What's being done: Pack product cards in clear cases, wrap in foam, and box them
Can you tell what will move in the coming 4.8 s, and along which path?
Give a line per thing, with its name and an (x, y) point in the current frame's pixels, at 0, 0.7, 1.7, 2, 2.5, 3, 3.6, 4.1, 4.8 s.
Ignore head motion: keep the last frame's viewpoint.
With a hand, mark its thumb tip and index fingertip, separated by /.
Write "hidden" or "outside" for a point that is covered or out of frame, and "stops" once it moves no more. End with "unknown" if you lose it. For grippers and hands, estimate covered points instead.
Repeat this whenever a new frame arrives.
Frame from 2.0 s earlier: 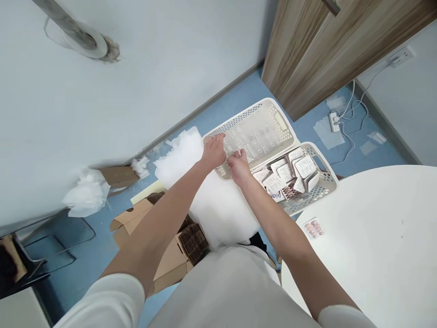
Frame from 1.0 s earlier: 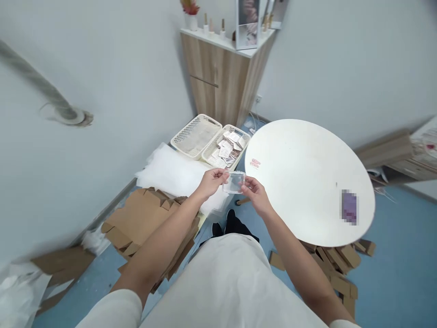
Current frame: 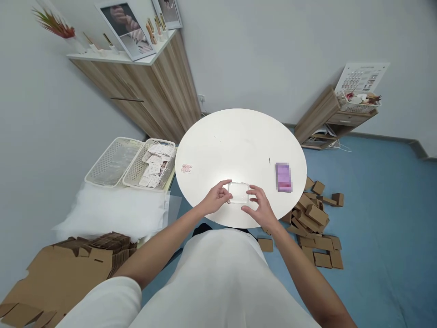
clear plastic hinged case: (239, 192) (239, 190) (240, 184) (242, 181) (234, 186) (237, 184) stops
left hand: (232, 196)/(232, 181) (234, 204)/(236, 178) (237, 197)/(235, 175) (236, 200)/(235, 181) (231, 200)/(226, 186) (232, 197)/(231, 184) (233, 200)/(233, 186) (215, 195)/(213, 184) (182, 176)/(185, 165)
right hand: (243, 207)/(246, 194) (242, 204)/(244, 189) (245, 189)/(247, 179) (249, 171)/(245, 175) (241, 197)/(242, 188) (242, 195)/(241, 189) (243, 199)/(244, 189) (245, 191)/(251, 181) (192, 175)/(194, 165)

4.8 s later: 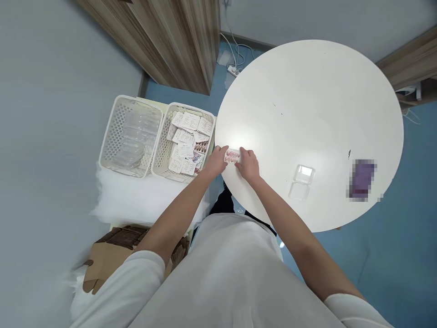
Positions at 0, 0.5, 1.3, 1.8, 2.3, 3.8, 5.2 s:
clear plastic hinged case: (302, 182) (302, 182) (302, 182) (302, 182) (300, 182) (309, 198) (335, 214)
card of pink press-on nails: (233, 156) (233, 157) (282, 186) (301, 197) (296, 190) (306, 203) (335, 214)
left hand: (226, 164)/(228, 148) (226, 165)/(230, 149) (269, 192)/(277, 175) (290, 202)/(298, 187) (286, 196)/(293, 182) (301, 206)/(295, 196) (330, 220)/(322, 208)
right hand: (237, 163)/(240, 148) (239, 164)/(240, 153) (286, 196)/(291, 178) (304, 206)/(309, 190) (301, 200)/(303, 184) (316, 208)/(313, 197) (347, 223)/(342, 208)

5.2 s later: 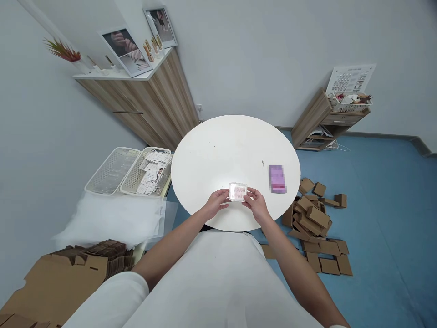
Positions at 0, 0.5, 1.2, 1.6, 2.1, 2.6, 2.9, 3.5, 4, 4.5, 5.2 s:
clear plastic hinged case: (238, 192) (234, 193) (204, 189) (180, 176) (180, 170) stops
card of pink press-on nails: (238, 192) (234, 193) (205, 189) (180, 177) (180, 170) stops
white foam wrapping sheet: hidden hidden hidden hidden hidden hidden hidden (121, 218) (121, 218) (121, 218) (112, 223)
left hand: (230, 194)/(231, 192) (229, 198)/(227, 197) (200, 196)/(199, 186) (180, 182)/(176, 174) (180, 176)/(176, 168) (180, 177)/(173, 169) (177, 188)/(170, 180) (157, 220)/(154, 215) (111, 252)/(109, 245) (108, 237)/(110, 230) (119, 213)/(124, 216)
right hand: (245, 196)/(247, 190) (241, 197)/(243, 191) (208, 191)/(214, 187) (184, 180)/(190, 174) (182, 174)/(187, 169) (182, 177)/(190, 169) (181, 187)/(190, 178) (166, 207)/(169, 199) (121, 235)/(124, 229) (125, 219)/(126, 214) (121, 217)/(122, 219)

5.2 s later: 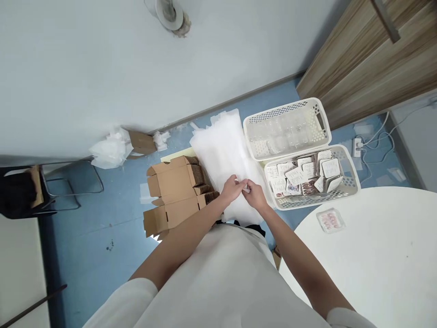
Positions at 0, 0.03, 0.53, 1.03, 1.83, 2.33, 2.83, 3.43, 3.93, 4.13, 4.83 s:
clear plastic hinged case: (330, 220) (330, 220) (330, 220) (330, 220) (330, 220) (330, 220) (330, 220) (330, 220) (332, 222) (331, 222) (329, 320)
card of pink press-on nails: (330, 220) (330, 220) (330, 220) (330, 220) (330, 220) (330, 220) (330, 220) (330, 220) (332, 222) (330, 222) (329, 319)
white foam wrapping sheet: (229, 169) (229, 169) (239, 191) (296, 251) (349, 303) (347, 291) (339, 288) stops
left hand: (245, 180)/(243, 181) (244, 180)/(241, 181) (245, 201)/(247, 198) (287, 257)/(281, 229) (323, 295)/(331, 273) (324, 290)/(332, 269) unknown
right hand: (243, 189)/(242, 188) (243, 189)/(241, 188) (258, 208)/(257, 200) (335, 313)/(359, 314) outside (328, 311)/(347, 308) (335, 311)/(353, 307) (355, 307)/(375, 302) (325, 237)/(337, 228) (324, 238)/(336, 228) outside/(329, 323)

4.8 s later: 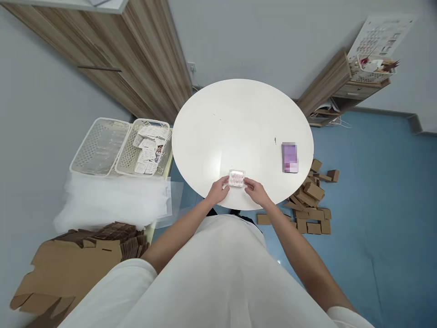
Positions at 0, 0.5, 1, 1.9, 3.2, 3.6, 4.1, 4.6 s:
left hand: (227, 187)/(229, 177) (231, 195)/(234, 184) (229, 205)/(230, 196) (225, 184)/(224, 187) (235, 183)/(236, 181) (231, 174)/(230, 175) (231, 178)/(237, 174) (235, 194)/(238, 184)
right hand: (246, 189)/(242, 179) (249, 196)/(245, 186) (244, 199)/(243, 201) (250, 188)/(251, 193) (243, 183)/(244, 184) (249, 178)/(246, 178) (248, 183)/(243, 182) (243, 195)/(240, 186)

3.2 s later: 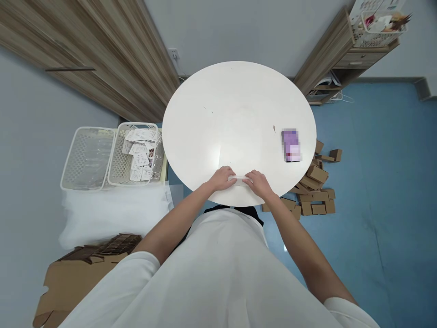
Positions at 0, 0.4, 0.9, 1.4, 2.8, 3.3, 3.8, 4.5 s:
white foam wrapping sheet: (240, 159) (241, 158) (240, 162) (238, 167) (236, 164) stops
left hand: (236, 181)/(236, 178) (230, 171)/(230, 171) (231, 175)/(237, 170) (236, 191)/(239, 181) (233, 183)/(236, 171) (234, 177)/(233, 176) (220, 168)/(217, 169) (238, 187)/(243, 172)
right hand: (244, 180)/(245, 180) (250, 173)/(247, 173) (250, 178)/(244, 177) (245, 191)/(242, 182) (244, 182)/(240, 171) (243, 178)/(241, 176) (251, 164)/(250, 159) (248, 170)/(253, 164)

